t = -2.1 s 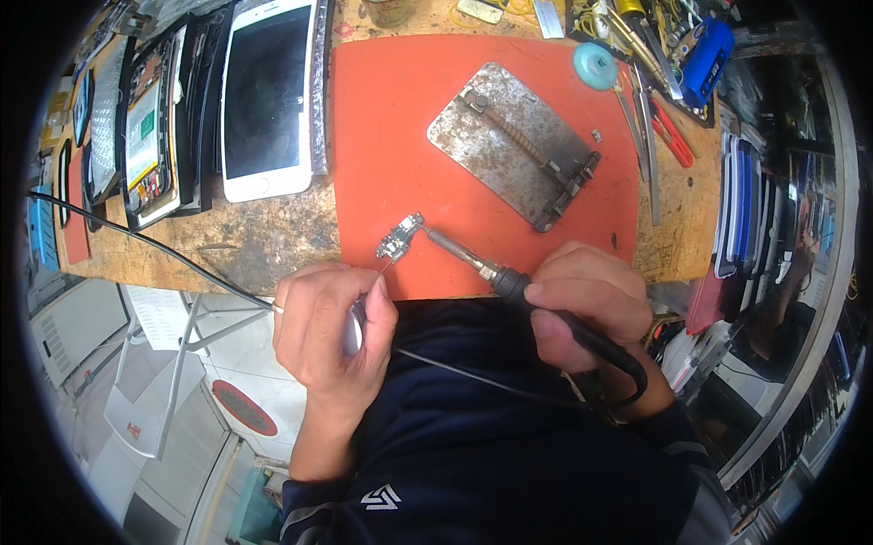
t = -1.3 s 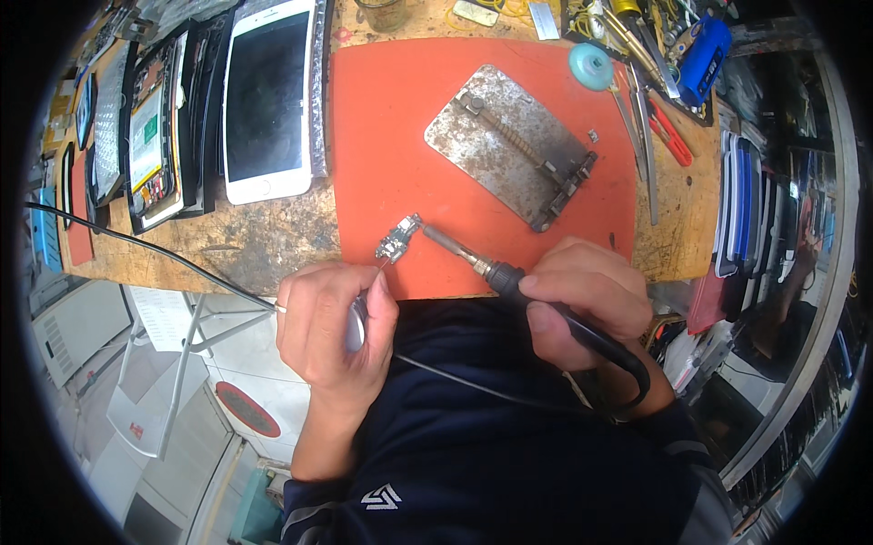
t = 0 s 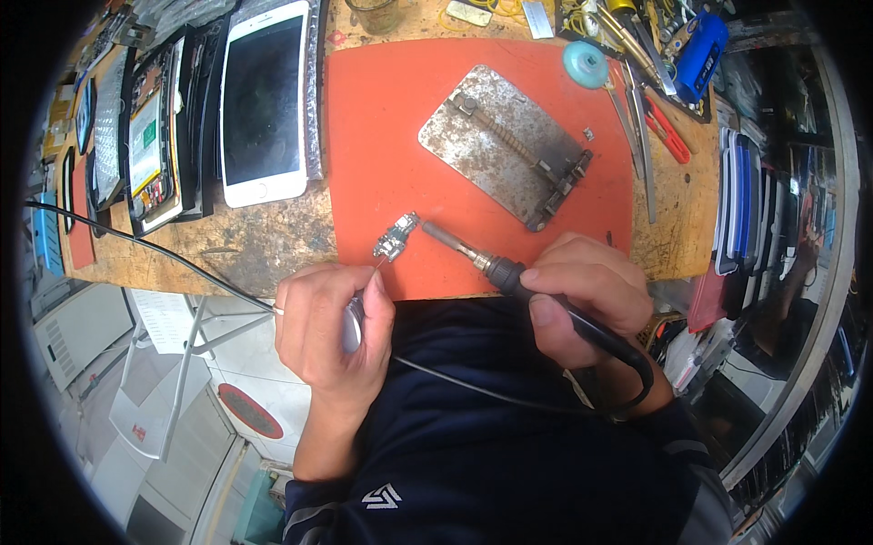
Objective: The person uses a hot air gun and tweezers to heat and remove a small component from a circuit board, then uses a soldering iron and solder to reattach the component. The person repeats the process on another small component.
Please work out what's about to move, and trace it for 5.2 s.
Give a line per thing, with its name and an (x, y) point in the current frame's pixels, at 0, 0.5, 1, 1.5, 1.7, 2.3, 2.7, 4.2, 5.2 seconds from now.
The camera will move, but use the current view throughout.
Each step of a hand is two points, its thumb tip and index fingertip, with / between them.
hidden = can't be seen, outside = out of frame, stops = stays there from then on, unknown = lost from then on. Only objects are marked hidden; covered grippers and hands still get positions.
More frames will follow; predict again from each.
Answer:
small spool of solder wire: (352, 324) (353, 322) (354, 320) (356, 321) (357, 321) (354, 324) (359, 323) (359, 299) (358, 299)

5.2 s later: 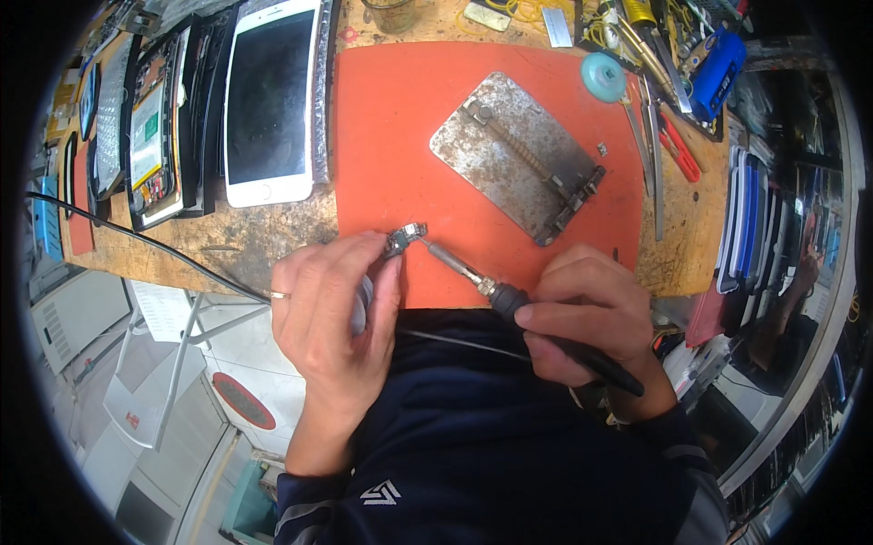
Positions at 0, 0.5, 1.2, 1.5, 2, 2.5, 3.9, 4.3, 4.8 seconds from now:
small spool of solder wire: (360, 304) (357, 306) (362, 304) (363, 304) (358, 305) (347, 334) hidden (360, 328) (362, 326)
left hand: (386, 262)/(377, 242) (384, 264)/(372, 246) (389, 263)/(379, 240) (389, 262)/(379, 239) (386, 262)/(370, 238) (363, 281)/(355, 263) unknown

